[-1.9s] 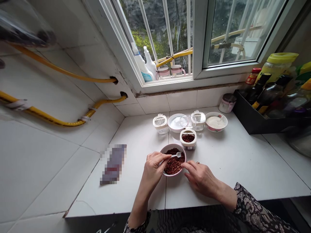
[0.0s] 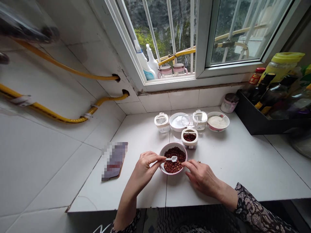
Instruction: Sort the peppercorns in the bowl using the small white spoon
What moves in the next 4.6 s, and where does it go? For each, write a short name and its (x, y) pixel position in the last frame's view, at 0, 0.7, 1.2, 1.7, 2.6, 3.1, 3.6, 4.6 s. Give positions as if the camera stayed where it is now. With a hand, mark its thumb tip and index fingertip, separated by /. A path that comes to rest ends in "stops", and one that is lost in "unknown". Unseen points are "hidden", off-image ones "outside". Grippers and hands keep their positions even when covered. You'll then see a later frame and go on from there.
small white spoon: (171, 159) (173, 158) (173, 158) (173, 153) (167, 149) (176, 158) (173, 156) (173, 154)
left hand: (163, 159)/(167, 159) (164, 159)/(168, 159) (165, 160)/(170, 160) (164, 157)/(167, 155) (158, 152)/(161, 151) (170, 158)/(174, 160) (165, 156)/(169, 157) (165, 157)/(169, 156)

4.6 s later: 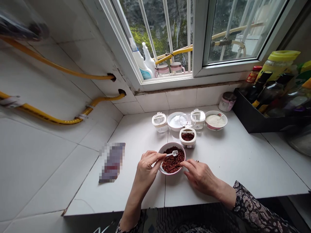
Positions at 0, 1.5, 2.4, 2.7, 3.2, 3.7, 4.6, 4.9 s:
small white spoon: (171, 154) (164, 160) (167, 154) (172, 138) (170, 142) (171, 155) stops
left hand: (163, 157)/(168, 156) (157, 162)/(162, 162) (159, 159)/(162, 156) (165, 144)/(170, 141) (162, 148)/(167, 145) (164, 158)/(170, 156) (162, 158)/(166, 158) (161, 158)/(166, 157)

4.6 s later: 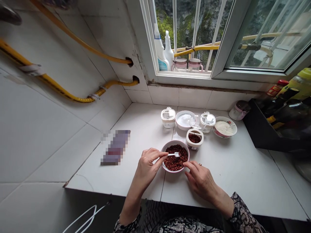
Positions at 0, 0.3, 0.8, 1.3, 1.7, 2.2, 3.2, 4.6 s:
small white spoon: (173, 154) (173, 154) (175, 146) (188, 138) (175, 153) (175, 153) (178, 153) (186, 138)
left hand: (166, 155)/(169, 155) (165, 155)/(169, 155) (166, 149)/(169, 145) (179, 144)/(187, 141) (167, 153)/(172, 154) (166, 154)/(171, 153) (169, 155)/(174, 154) (176, 144)/(184, 142)

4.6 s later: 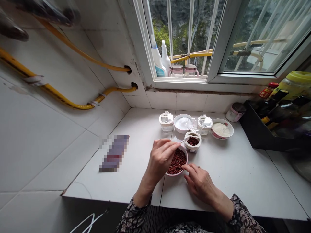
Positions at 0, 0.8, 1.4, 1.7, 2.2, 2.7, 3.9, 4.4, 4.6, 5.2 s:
small white spoon: (184, 141) (178, 157) (175, 157) (174, 156) (187, 142) (171, 157) (175, 145) (181, 141) (171, 153) (173, 155)
left hand: (174, 148)/(182, 145) (169, 158)/(174, 157) (166, 159)/(169, 158) (165, 158)/(168, 157) (179, 145)/(187, 143) (164, 157)/(169, 158) (167, 148)/(169, 145) (170, 148)/(177, 145) (164, 155)/(168, 154) (165, 157)/(169, 156)

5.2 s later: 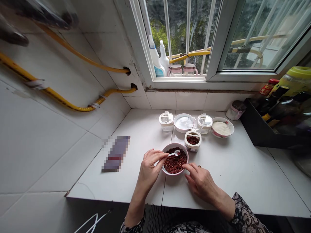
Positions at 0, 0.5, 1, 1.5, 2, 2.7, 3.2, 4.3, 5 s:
small white spoon: (173, 154) (175, 155) (175, 154) (180, 142) (174, 146) (174, 155) (174, 154) (175, 147) (175, 154)
left hand: (165, 156)/(169, 155) (166, 157)/(172, 156) (167, 156)/(170, 155) (172, 147)/(176, 145) (166, 150)/(171, 147) (167, 157)/(170, 155) (166, 157)/(170, 156) (166, 152)/(171, 149) (167, 157)/(170, 156)

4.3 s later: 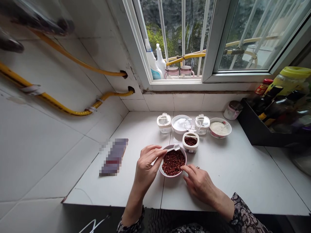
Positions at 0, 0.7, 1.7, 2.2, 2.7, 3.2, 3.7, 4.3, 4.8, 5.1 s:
small white spoon: (173, 149) (173, 156) (173, 157) (176, 157) (172, 155) (184, 141) (169, 153) (171, 155) (171, 154) (172, 149)
left hand: (164, 154)/(169, 151) (165, 159)/(168, 158) (164, 160)/(169, 159) (167, 159)/(172, 158) (164, 159)/(167, 157) (175, 147)/(183, 145) (161, 156)/(167, 155) (162, 159)/(168, 157) (163, 158)/(167, 157) (164, 153)/(166, 151)

